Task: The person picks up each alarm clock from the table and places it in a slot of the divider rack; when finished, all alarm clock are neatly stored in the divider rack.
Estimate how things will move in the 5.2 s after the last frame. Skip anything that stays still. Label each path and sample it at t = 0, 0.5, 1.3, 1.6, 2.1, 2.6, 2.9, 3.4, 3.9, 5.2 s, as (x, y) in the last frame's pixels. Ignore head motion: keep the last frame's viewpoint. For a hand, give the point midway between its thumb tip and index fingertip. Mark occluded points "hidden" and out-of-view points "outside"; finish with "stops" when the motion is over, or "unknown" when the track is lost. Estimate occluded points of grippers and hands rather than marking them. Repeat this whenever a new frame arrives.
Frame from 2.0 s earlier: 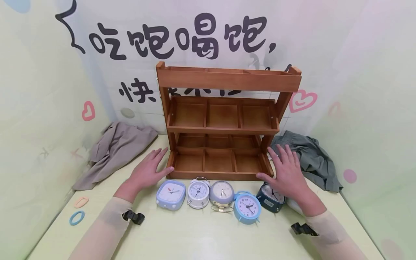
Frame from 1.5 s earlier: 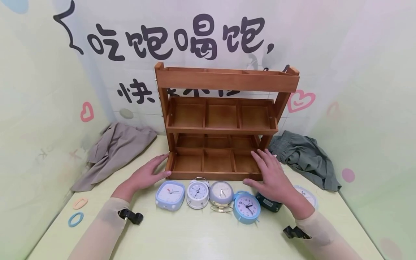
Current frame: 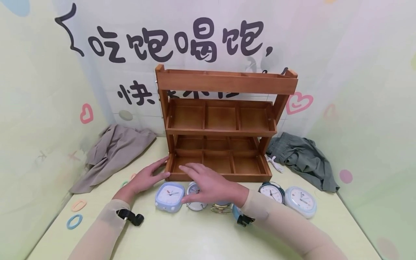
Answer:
light blue square alarm clock: (170, 196) (170, 196) (169, 197) (170, 197) (175, 185) (189, 157) (190, 155) (189, 160) stops
right hand: (180, 184) (172, 195) (168, 199) (171, 197) (174, 185) (188, 158) (188, 156) (187, 162) (186, 164) (199, 178)

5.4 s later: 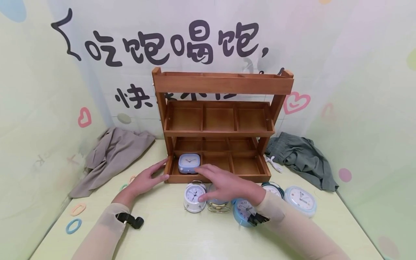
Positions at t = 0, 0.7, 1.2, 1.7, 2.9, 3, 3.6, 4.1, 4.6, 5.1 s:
white twin-bell alarm clock: (194, 197) (194, 198) (194, 198) (192, 198) (214, 159) (214, 160) (215, 163) stops
right hand: (196, 185) (190, 199) (191, 200) (189, 199) (211, 161) (211, 161) (212, 165) (213, 163) (218, 164) (218, 189)

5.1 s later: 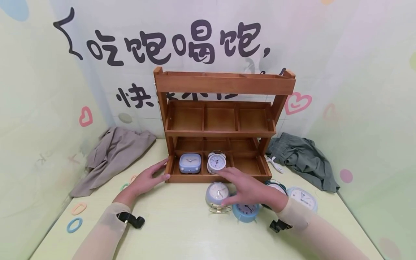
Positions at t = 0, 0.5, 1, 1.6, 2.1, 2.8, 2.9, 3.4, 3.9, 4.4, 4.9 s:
round lavender-gray alarm clock with gold stand: (218, 196) (218, 196) (218, 197) (221, 190) (239, 167) (248, 157) (248, 158) (246, 162) stops
right hand: (219, 189) (217, 198) (217, 196) (221, 190) (240, 168) (249, 158) (249, 159) (247, 162) stops

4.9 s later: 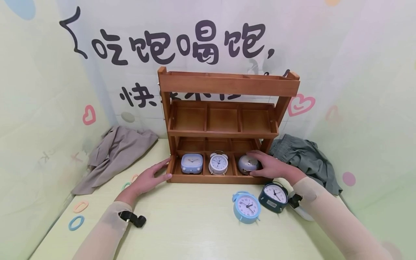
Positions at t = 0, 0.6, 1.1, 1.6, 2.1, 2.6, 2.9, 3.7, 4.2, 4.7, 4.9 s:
sky blue twin-bell alarm clock: (247, 207) (247, 207) (247, 207) (249, 208) (248, 207) (244, 196) (241, 177) (216, 128) (198, 118) (188, 112) (187, 113)
right hand: (249, 164) (250, 167) (245, 199) (244, 212) (244, 210) (241, 197) (238, 178) (213, 128) (195, 117) (185, 113) (183, 114)

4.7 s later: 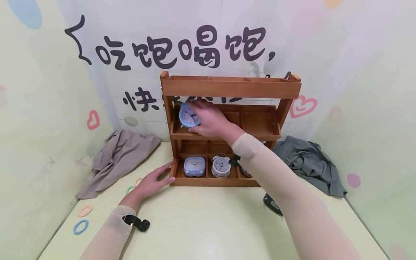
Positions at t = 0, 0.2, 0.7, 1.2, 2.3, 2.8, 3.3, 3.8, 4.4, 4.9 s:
dark green triangular alarm clock: (272, 204) (272, 204) (272, 204) (272, 204) (272, 204) (272, 204) (272, 204) (281, 199) (279, 198) (277, 199)
right hand: (187, 116) (185, 117) (186, 119) (189, 116) (228, 132) (258, 153) (271, 184) (275, 195) (275, 197) (273, 200)

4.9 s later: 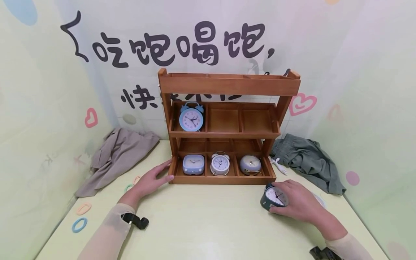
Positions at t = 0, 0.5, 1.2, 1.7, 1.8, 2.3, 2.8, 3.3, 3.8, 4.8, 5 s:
dark green triangular alarm clock: (274, 198) (271, 188) (246, 136) (237, 119) (234, 117) (223, 115) (222, 117) (223, 118) stops
right hand: (272, 198) (267, 189) (243, 138) (233, 119) (231, 117) (220, 115) (220, 118) (220, 118) (221, 119) (276, 159) (286, 169)

